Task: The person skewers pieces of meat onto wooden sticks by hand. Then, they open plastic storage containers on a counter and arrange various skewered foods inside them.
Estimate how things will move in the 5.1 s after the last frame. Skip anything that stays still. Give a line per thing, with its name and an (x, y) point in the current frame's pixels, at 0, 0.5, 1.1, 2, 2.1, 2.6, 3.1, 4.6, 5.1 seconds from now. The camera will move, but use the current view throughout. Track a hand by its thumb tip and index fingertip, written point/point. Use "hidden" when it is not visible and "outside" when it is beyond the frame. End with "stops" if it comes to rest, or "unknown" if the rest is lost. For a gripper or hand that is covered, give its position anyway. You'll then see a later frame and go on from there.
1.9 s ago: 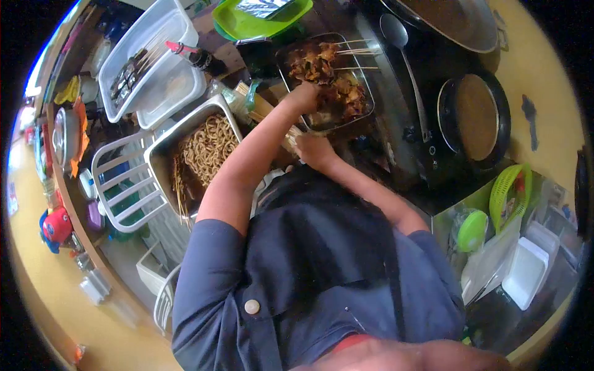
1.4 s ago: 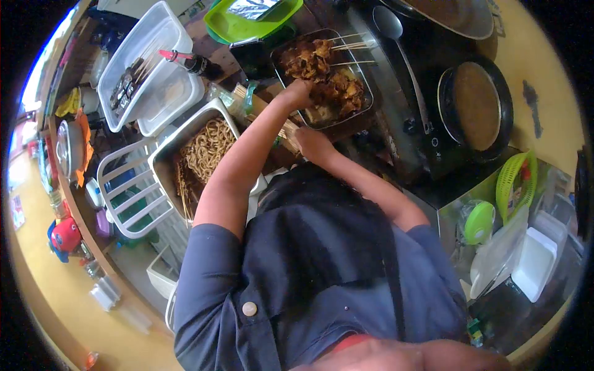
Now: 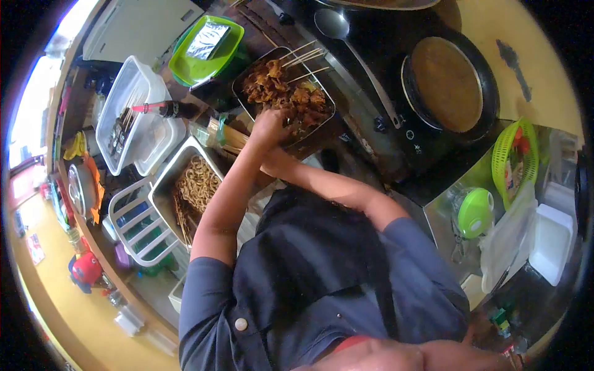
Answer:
wooden skewer: hidden (325, 157) (345, 126) (323, 134) (325, 136) (326, 136) (329, 129) (314, 101) (319, 98)
brown marinated meat piece: hidden hidden (301, 104) (285, 108) (288, 109) (304, 113) (294, 101) (324, 108) (330, 107)
left hand: (291, 125)/(291, 113) (312, 117)/(304, 101) (295, 98)/(299, 94) (290, 109)/(290, 103) (291, 110)/(290, 102) (300, 115)/(297, 104) (287, 101)/(287, 91) (310, 123)/(303, 115) (316, 127)/(311, 119)
right hand: (255, 159)/(249, 152) (359, 168)/(360, 165) (369, 166)/(365, 161) (359, 168)/(350, 150) (359, 169)/(350, 150) (357, 167)/(348, 149) (362, 155)/(350, 142) (344, 130)/(340, 127) (349, 131)/(345, 130)

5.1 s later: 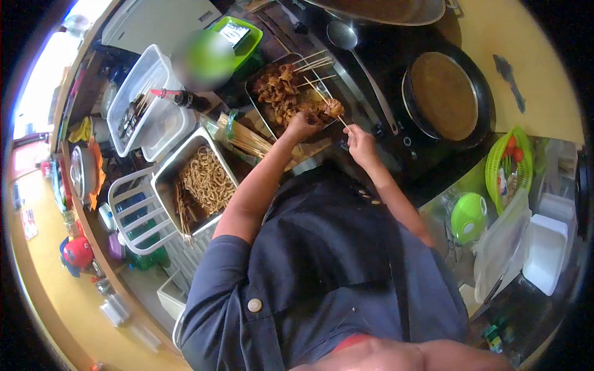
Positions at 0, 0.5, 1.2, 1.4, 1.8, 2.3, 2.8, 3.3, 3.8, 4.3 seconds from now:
wooden skewer: (325, 101) (336, 109) (325, 122) (323, 123) (324, 129) (319, 120) (324, 119) (327, 122) (316, 111) (312, 112)
brown marinated meat piece: (334, 109) (340, 113) (334, 127) (332, 128) (331, 133) (329, 127) (335, 125) (334, 126) (326, 118) (322, 118)
brown marinated meat piece: hidden hidden (289, 99) (288, 98) (301, 106) (288, 92) (298, 98) (299, 98) (307, 100) (305, 100)
left hand: (320, 129)/(316, 122) (310, 120)/(308, 106) (300, 104)/(295, 97) (293, 102)/(292, 98) (298, 111)/(297, 99) (290, 97)/(286, 96) (294, 98)/(296, 92) (296, 100)/(296, 95) (305, 105)/(305, 102) (302, 104)/(298, 94)
right hand: (350, 133)/(347, 132) (356, 137)/(353, 135) (356, 150)/(352, 148) (355, 151)/(350, 148) (351, 154)/(346, 152) (353, 150)/(347, 144) (358, 145)/(351, 142) (356, 146)/(350, 143) (349, 137)/(343, 135) (343, 141)/(338, 138)

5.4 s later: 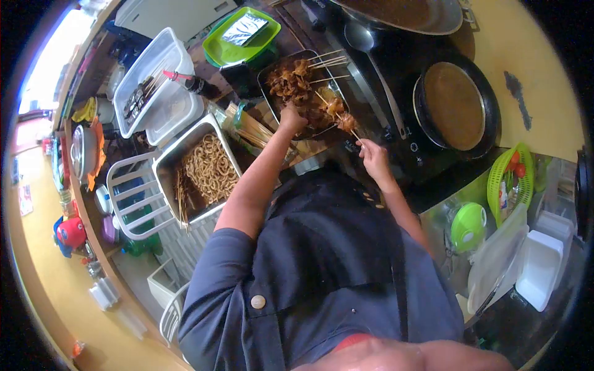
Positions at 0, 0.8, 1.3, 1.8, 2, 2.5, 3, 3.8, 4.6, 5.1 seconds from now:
wooden skewer: (338, 115) (330, 120) (330, 121) (330, 117) (332, 118) (334, 119) (331, 116) (324, 111) (314, 78) (302, 68)
brown marinated meat piece: (346, 122) (341, 128) (339, 128) (338, 125) (340, 125) (342, 126) (338, 124) (331, 117) (312, 76) (298, 66)
brown marinated meat piece: (333, 108) (326, 112) (325, 111) (325, 109) (327, 109) (329, 109) (326, 106) (319, 101) (296, 73) (285, 75)
brown marinated meat piece: hidden (297, 92) (305, 97) (304, 90) (307, 91) (312, 93) (310, 92) (305, 91) (282, 81) (274, 82)
left hand: (306, 116)/(297, 104) (302, 99)/(300, 95) (309, 100)/(303, 95) (304, 94)/(300, 88) (304, 93)/(304, 88) (307, 94)/(308, 89) (305, 93)/(306, 88) (302, 91)/(299, 82) (293, 95)/(298, 101) (316, 122)/(314, 117)
right hand: (364, 145)/(359, 143) (364, 151)/(359, 147) (361, 151)/(355, 148) (361, 149)/(355, 145) (362, 149)/(356, 145) (363, 147)/(357, 143) (359, 148)/(353, 144) (353, 141)/(347, 137) (344, 83)/(336, 79) (321, 60)/(322, 62)

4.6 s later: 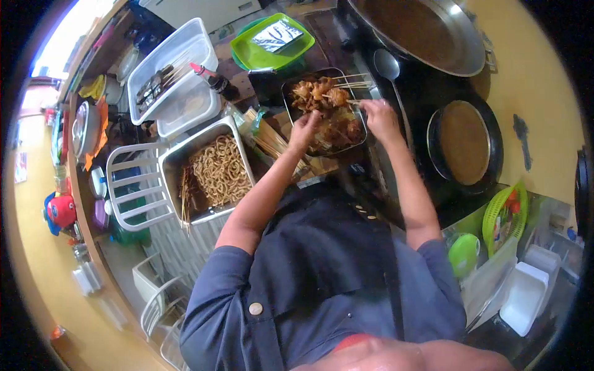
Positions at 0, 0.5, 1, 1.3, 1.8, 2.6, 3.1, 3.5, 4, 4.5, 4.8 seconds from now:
wooden skewer: (338, 97) (325, 85) (325, 85) (328, 86) (328, 86) hidden hidden hidden hidden hidden hidden
wooden skewer: hidden hidden hidden hidden hidden (344, 190) (355, 198) (356, 199) (353, 195) (353, 199) (356, 199)
brown marinated meat piece: (338, 96) (323, 83) (323, 85) (323, 85) (323, 85) (323, 85) hidden hidden hidden hidden hidden
brown marinated meat piece: (322, 91) (309, 90) (307, 89) (306, 90) hidden hidden hidden hidden hidden hidden hidden
brown marinated meat piece: (307, 96) (297, 95) (294, 95) (293, 95) hidden hidden hidden hidden hidden hidden hidden
left hand: (319, 113)/(321, 119) (335, 142)/(332, 136) (323, 143)/(325, 141) (321, 122)/(323, 112) (328, 142)/(332, 132) (347, 148)/(354, 138) (321, 136)/(326, 127) (327, 125)/(334, 111) (337, 131)/(342, 113) (322, 140)/(328, 132) (313, 139)/(320, 130)
right hand: (369, 109)/(361, 104) (348, 82)/(348, 84) (350, 84)/(348, 82) (326, 139)/(328, 140) (274, 160)/(273, 154) (377, 209)/(376, 207) (381, 216)/(379, 214) stops

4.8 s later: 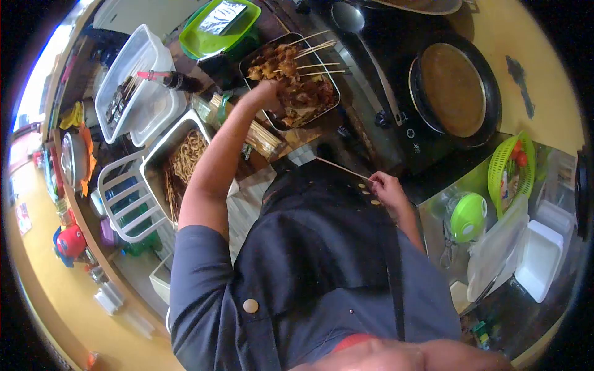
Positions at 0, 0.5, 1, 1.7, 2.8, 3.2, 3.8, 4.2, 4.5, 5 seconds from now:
wooden skewer: (342, 168) (370, 125) (357, 127) (350, 124) (349, 130) (335, 112) (328, 115) stops
brown marinated meat piece: hidden hidden hidden (316, 89) (297, 89) (291, 90) (292, 88) (296, 87) (303, 88) (299, 84)
left hand: (279, 113)/(286, 101) (305, 103)/(306, 95) (329, 96)/(323, 85) (320, 98)/(317, 91) (298, 90)/(298, 89) (295, 99)/(294, 90) (296, 95)/(293, 90) (298, 91)/(295, 88) (301, 91)/(297, 88) (295, 88)/(290, 84)
right hand: (375, 184)/(372, 180) (385, 165)/(380, 161) (377, 163)/(372, 159) (374, 159)/(369, 146) (378, 159)/(372, 146) (371, 144)/(364, 131) (364, 145)/(356, 132) (364, 145)/(356, 132) (356, 144)/(350, 131) (357, 139)/(350, 127)

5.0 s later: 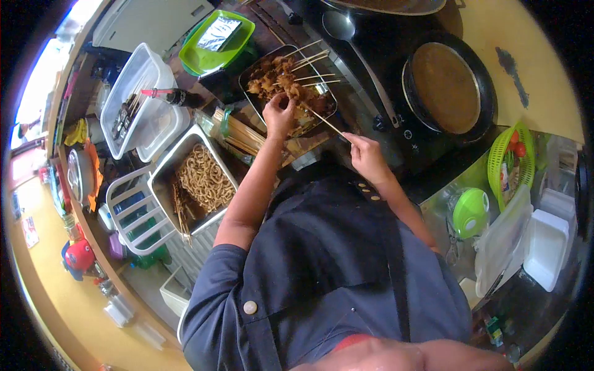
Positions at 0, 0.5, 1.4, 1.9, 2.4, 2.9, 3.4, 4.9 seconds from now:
wooden skewer: (323, 120) (322, 120) (325, 122) (323, 119) (307, 106) (301, 101) (290, 96) (328, 92)
brown marinated meat piece: (296, 95) (302, 99) (301, 99) (298, 99) (312, 98) (303, 96) (291, 91) (330, 93)
left hand: (293, 99)/(287, 95) (292, 99)/(291, 95) (294, 102)/(294, 92) (292, 102)/(293, 92) (301, 102)/(302, 95) (297, 98)/(298, 97) (287, 87)/(290, 84) (308, 107)/(306, 97)
right hand: (355, 144)/(347, 133) (354, 144)/(344, 132) (362, 146)/(349, 134) (363, 143)/(348, 129) (345, 134)/(336, 124) (336, 125)/(328, 120) (328, 118)/(321, 110) (352, 122)/(348, 114)

